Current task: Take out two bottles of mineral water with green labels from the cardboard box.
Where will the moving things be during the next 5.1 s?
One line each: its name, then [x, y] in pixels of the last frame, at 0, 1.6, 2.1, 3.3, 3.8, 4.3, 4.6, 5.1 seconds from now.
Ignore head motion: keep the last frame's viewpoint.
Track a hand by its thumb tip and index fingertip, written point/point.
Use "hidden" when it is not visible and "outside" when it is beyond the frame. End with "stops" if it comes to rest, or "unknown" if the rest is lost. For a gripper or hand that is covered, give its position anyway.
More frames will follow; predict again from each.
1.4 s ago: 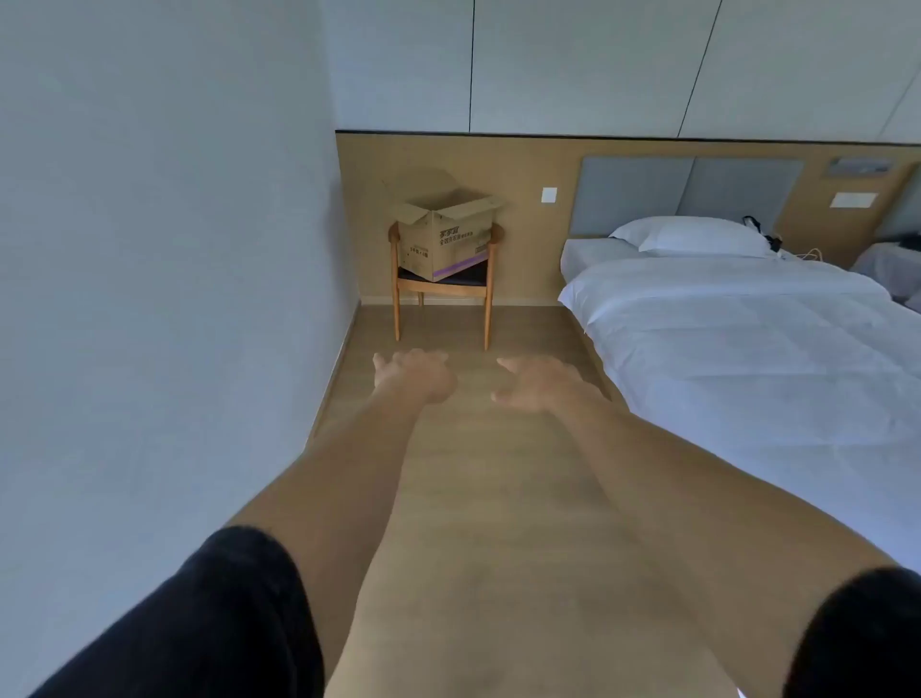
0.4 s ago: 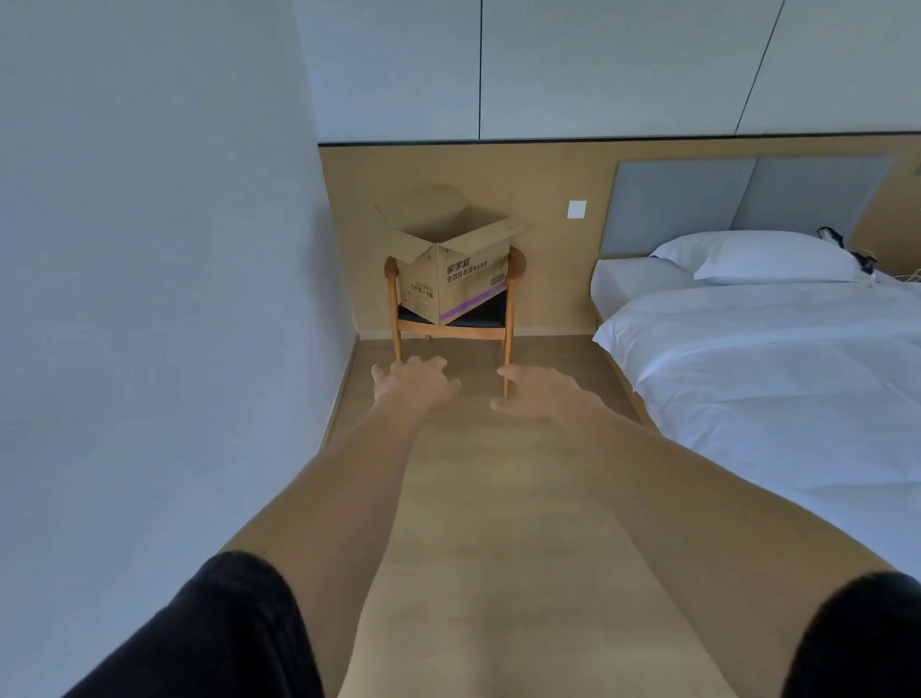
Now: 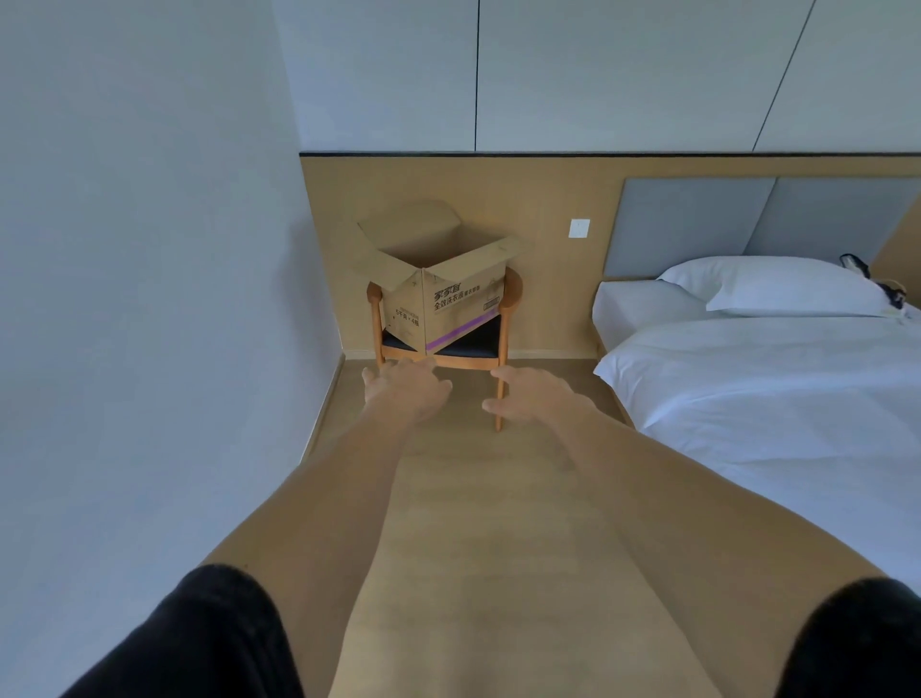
clear water bottle with green label: hidden [444, 274] [444, 274] [444, 274] [444, 274] [442, 273] [441, 251] [435, 229]
clear water bottle with green label: hidden [455, 271] [455, 271] [455, 271] [455, 271] [455, 270] [455, 245] [454, 223]
left hand: [441, 380]/[429, 368] [489, 235]/[481, 237] [468, 228]/[461, 228] [441, 275]/[436, 272] [440, 283]/[436, 281] [445, 276]/[436, 276] [441, 253]/[434, 251] [425, 219]/[422, 219]
right hand: [485, 400]/[496, 369] [517, 230]/[518, 222] [492, 222]/[490, 216] [458, 269]/[447, 266] [458, 280]/[449, 278] [456, 275]/[452, 273] [455, 249]/[455, 248] [445, 214]/[442, 218]

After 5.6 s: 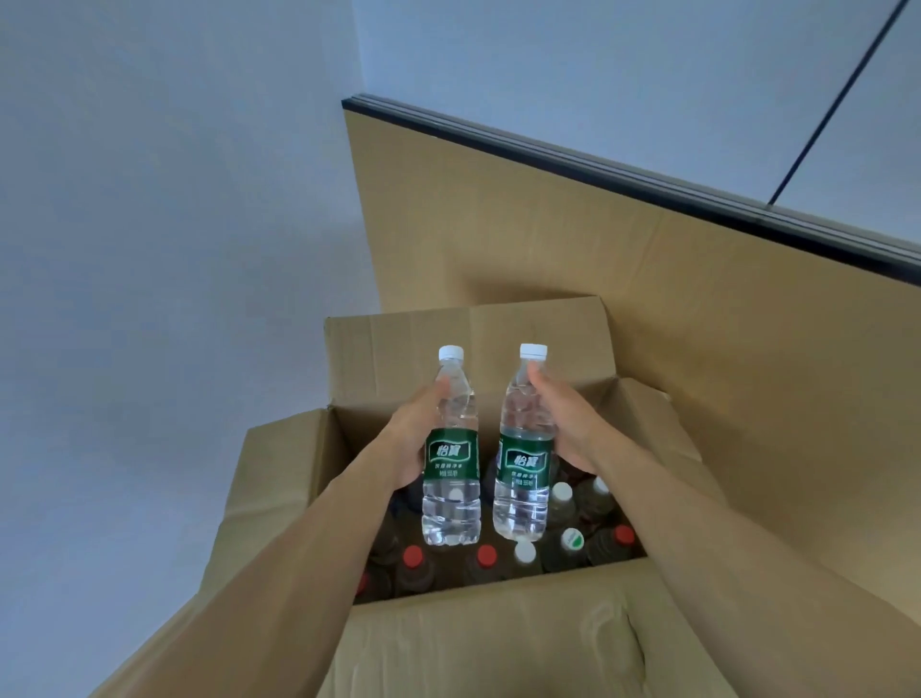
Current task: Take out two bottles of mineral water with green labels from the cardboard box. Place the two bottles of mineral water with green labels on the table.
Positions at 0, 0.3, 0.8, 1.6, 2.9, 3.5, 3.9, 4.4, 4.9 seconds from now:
clear water bottle with green label: [452, 450] [452, 453] [392, 534] outside hidden hidden hidden hidden hidden
clear water bottle with green label: [525, 448] [529, 448] [468, 493] outside hidden hidden hidden hidden hidden
left hand: [453, 380]/[465, 404] [460, 394]/[463, 410] [390, 468]/[371, 462] unknown
right hand: [524, 364]/[504, 389] [508, 380]/[500, 388] [431, 428]/[409, 450] outside unknown

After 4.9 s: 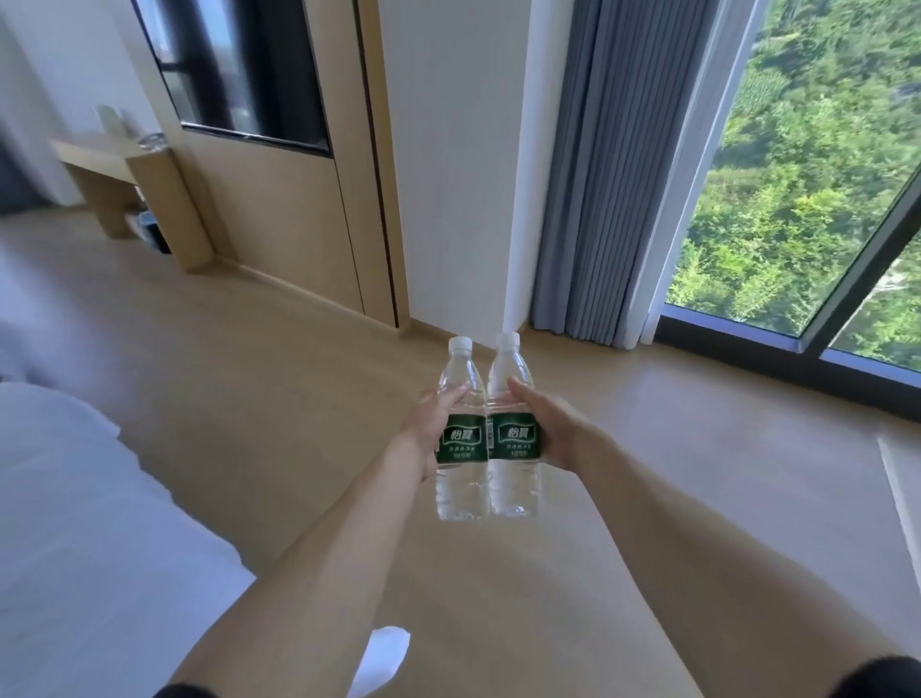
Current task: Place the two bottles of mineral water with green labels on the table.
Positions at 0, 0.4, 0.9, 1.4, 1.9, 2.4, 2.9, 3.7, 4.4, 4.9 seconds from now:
clear water bottle with green label: [460, 432] [417, 370] [340, 289] [285, 258] [248, 229] [198, 218] [150, 203] [109, 178] [59, 168] [34, 164]
clear water bottle with green label: [512, 429] [457, 364] [370, 280] [310, 247] [270, 216] [218, 206] [170, 194] [127, 174] [77, 161] [50, 157]
left hand: [476, 384]/[471, 395] [424, 332]/[431, 347] [342, 255]/[344, 271] [284, 228]/[279, 244] [239, 203]/[239, 217] [190, 194]/[189, 209] [142, 181]/[143, 196] [101, 160]/[101, 172] [50, 150]/[55, 161] [25, 147]/[32, 158]
right hand: [501, 385]/[487, 408] [443, 328]/[437, 353] [353, 254]/[353, 272] [297, 228]/[295, 243] [251, 197]/[252, 214] [198, 189]/[201, 207] [150, 179]/[153, 192] [109, 159]/[111, 174] [59, 148]/[63, 161] [33, 144]/[37, 156]

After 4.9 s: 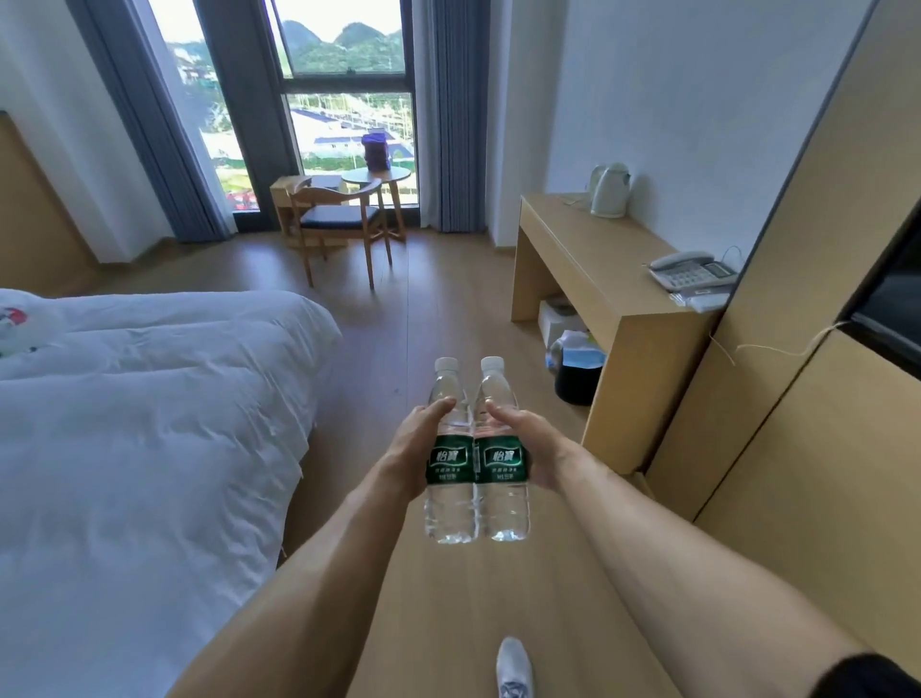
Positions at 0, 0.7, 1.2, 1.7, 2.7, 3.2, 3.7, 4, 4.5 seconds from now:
clear water bottle with green label: [450, 455] [438, 304] [440, 252] [467, 222] [565, 181] [597, 176] [614, 180] [622, 182] [623, 183]
clear water bottle with green label: [501, 453] [469, 301] [463, 248] [488, 225] [582, 197] [610, 193] [623, 193] [632, 193] [633, 195]
left hand: [459, 403]/[460, 415] [443, 267]/[436, 282] [445, 227]/[442, 238] [477, 202]/[473, 215] [582, 175]/[581, 180] [615, 174]/[618, 182] [622, 185]/[631, 186] [627, 190]/[636, 185] [628, 191]/[636, 188]
right hand: [482, 408]/[471, 426] [457, 268]/[448, 288] [455, 222]/[445, 236] [484, 202]/[476, 214] [586, 178]/[584, 192] [619, 178]/[624, 193] [627, 188]/[636, 194] [629, 193]/[644, 194] [630, 196]/[646, 193]

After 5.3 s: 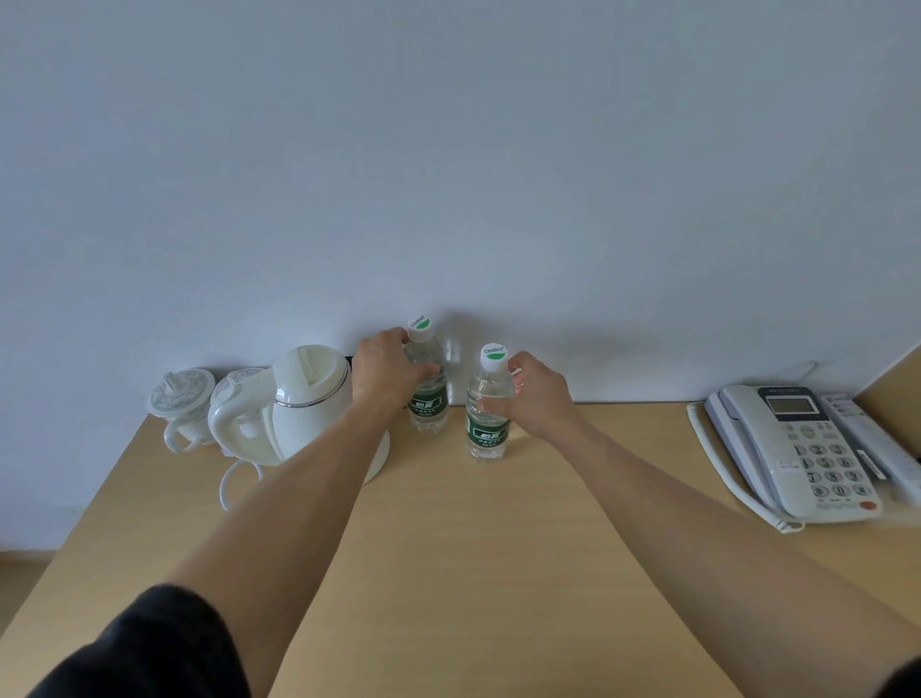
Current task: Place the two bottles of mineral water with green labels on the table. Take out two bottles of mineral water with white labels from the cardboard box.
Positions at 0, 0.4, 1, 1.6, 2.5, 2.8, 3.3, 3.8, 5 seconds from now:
clear water bottle with green label: [489, 406] [484, 396] [468, 372] [466, 373] [463, 377] [467, 374] [467, 374] hidden hidden
left hand: [436, 365]/[411, 342] [437, 364]/[409, 342] [440, 364]/[409, 342] [437, 356]/[411, 345] [431, 336]/[396, 314] [467, 283]/[442, 262] [701, 360]/[675, 316] outside unknown
right hand: [475, 405]/[503, 376] [473, 392]/[497, 368] [460, 371]/[486, 350] [463, 370]/[486, 346] [473, 364]/[494, 332] [520, 340]/[542, 327] [728, 402]/[756, 385] outside unknown

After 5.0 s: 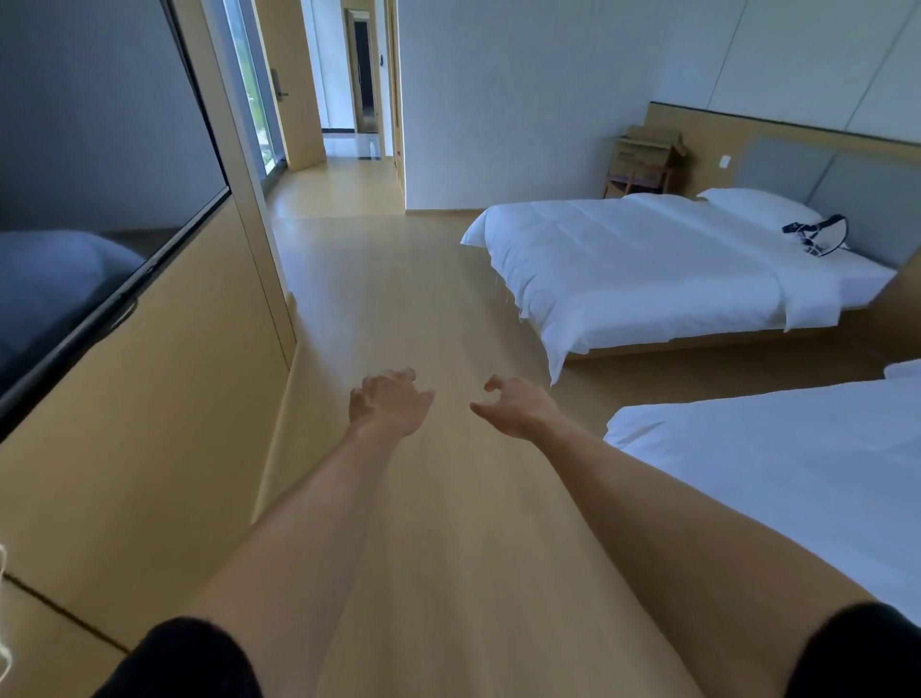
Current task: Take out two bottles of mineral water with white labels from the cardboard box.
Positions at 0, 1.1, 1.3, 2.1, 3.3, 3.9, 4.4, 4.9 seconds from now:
left hand: [429, 387]/[406, 378] [466, 255]/[452, 254] [462, 245]/[449, 246] [439, 193]/[431, 194] [437, 165]/[432, 166] [428, 148]/[425, 149] [427, 144]/[424, 145] [434, 137]/[431, 138]
right hand: [471, 403]/[486, 388] [491, 264]/[501, 263] [487, 253]/[496, 253] [462, 201]/[471, 201] [453, 168]/[458, 170] [439, 148]/[444, 149] stops

